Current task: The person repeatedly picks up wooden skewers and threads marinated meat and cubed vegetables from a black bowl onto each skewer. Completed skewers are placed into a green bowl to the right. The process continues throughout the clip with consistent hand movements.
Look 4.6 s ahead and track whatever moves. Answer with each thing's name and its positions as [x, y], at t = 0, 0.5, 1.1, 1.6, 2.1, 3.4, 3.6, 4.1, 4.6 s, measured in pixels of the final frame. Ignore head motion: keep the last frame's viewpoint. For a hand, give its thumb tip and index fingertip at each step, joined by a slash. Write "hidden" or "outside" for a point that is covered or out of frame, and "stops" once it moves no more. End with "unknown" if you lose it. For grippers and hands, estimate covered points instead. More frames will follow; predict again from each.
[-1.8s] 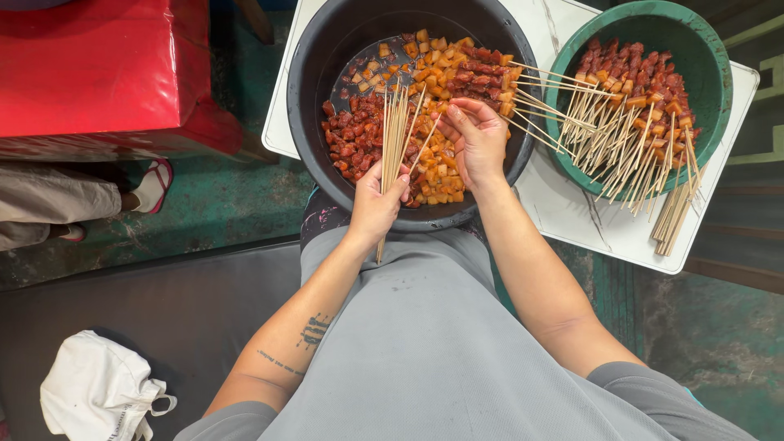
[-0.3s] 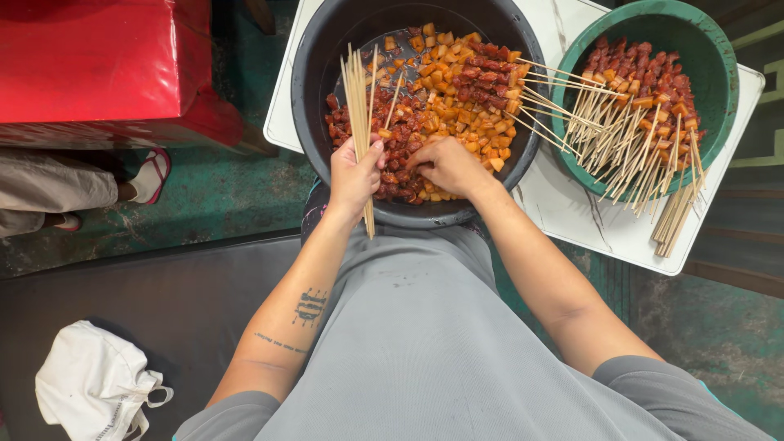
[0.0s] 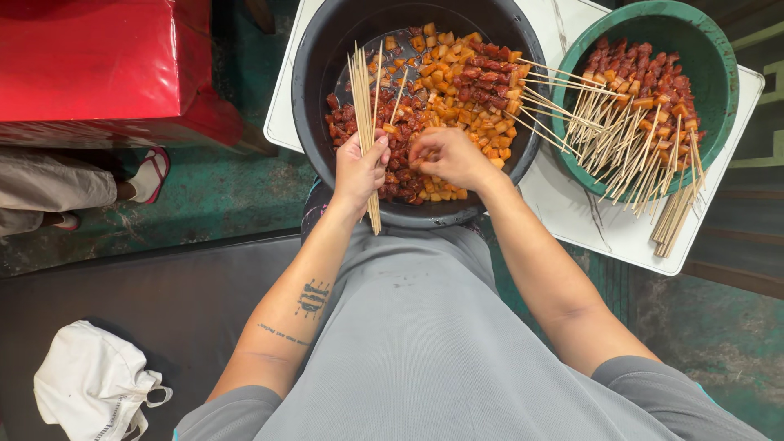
bundle of wooden skewers: [365, 129] [363, 128] [365, 131] [396, 146] [393, 147] [382, 145] [389, 146] [395, 146] [395, 148]
single wooden skewer: [394, 116] [391, 118] [394, 119] [422, 151] [422, 151] [411, 138] [418, 144] [427, 146] [428, 148]
orange vegetable cube: [390, 129] [388, 131] [390, 135] [417, 164] [416, 162] [407, 152] [413, 159] [418, 161] [420, 162]
marinated meat piece: hidden [410, 152] [414, 151] [449, 104] [444, 109] [412, 138] [418, 146] [425, 149] [426, 150]
left hand: [384, 139]/[384, 136] [382, 140]/[382, 137] [384, 144]/[384, 141] [410, 172]/[413, 168] [410, 170]/[413, 174] [401, 163]/[404, 165] [407, 167]/[410, 171] stops
right hand: [421, 166]/[414, 160] [411, 167]/[400, 151] [414, 164]/[412, 154] [460, 95]/[449, 97] [453, 99]/[444, 99] [434, 126]/[420, 127] [455, 108]/[442, 106] [462, 97]/[457, 88] [456, 111]/[466, 107]

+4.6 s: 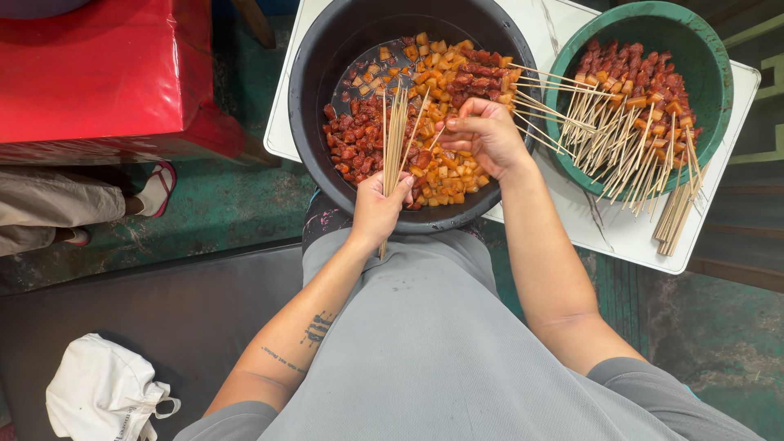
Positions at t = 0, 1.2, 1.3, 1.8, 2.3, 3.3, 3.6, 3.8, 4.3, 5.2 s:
bundle of wooden skewers: [392, 158] [392, 159] [390, 158] [387, 160] [360, 150] [394, 157] [393, 157] [393, 159] [393, 160] [396, 177]
single wooden skewer: [424, 157] [423, 155] [421, 155] [419, 158] [390, 141] [426, 152] [424, 152] [423, 152] [420, 165] [535, 74]
orange vegetable cube: [416, 170] [416, 171] [414, 170] [413, 169] [385, 158] [418, 170] [416, 169] [417, 169] [420, 165] [525, 71]
marinated meat piece: [423, 159] [422, 159] [420, 158] [418, 160] [389, 145] [422, 158] [421, 157] [420, 157] hidden hidden
left hand: [409, 179]/[412, 180] [410, 179]/[413, 181] [409, 179]/[412, 179] [407, 176]/[409, 179] [381, 168]/[384, 168] [410, 178]/[414, 181] [410, 178]/[413, 181] [410, 176]/[413, 179] [403, 171]/[413, 178] [408, 196]/[407, 195]
right hand: [450, 120]/[460, 116] [448, 110]/[441, 115] [441, 118]/[434, 121] [432, 134]/[423, 139] [404, 174]/[406, 167] [460, 101]/[453, 90] [452, 108]/[448, 102] [447, 118]/[444, 112] [436, 130]/[434, 123] [465, 142]/[463, 135]

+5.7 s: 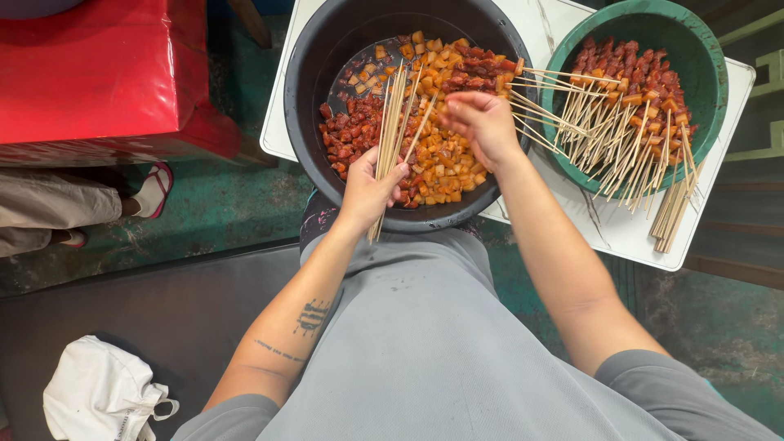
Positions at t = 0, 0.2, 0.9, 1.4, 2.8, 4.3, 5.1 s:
bundle of wooden skewers: [387, 147] [393, 144] [392, 140] [366, 132] [395, 141] [398, 141] [391, 140]
single wooden skewer: [418, 132] [420, 131] [415, 135] [388, 120] [425, 132] [426, 136] [416, 134]
orange vegetable cube: hidden [435, 93] [431, 97] [387, 121] [422, 137] [425, 138] [411, 146]
marinated meat piece: hidden hidden hidden hidden [456, 87] [442, 103] [418, 132]
left hand: [406, 165]/[403, 163] [406, 162]/[408, 154] [406, 154]/[406, 157] [381, 147]/[382, 138] [408, 159]/[409, 155] [412, 161]/[417, 158] [408, 158]/[411, 158]
right hand: [452, 104]/[448, 100] [453, 86]/[453, 81] [441, 92]/[444, 80] [408, 158]/[403, 144] [468, 81]/[464, 74] [451, 93]/[441, 99] [422, 127]/[414, 133]

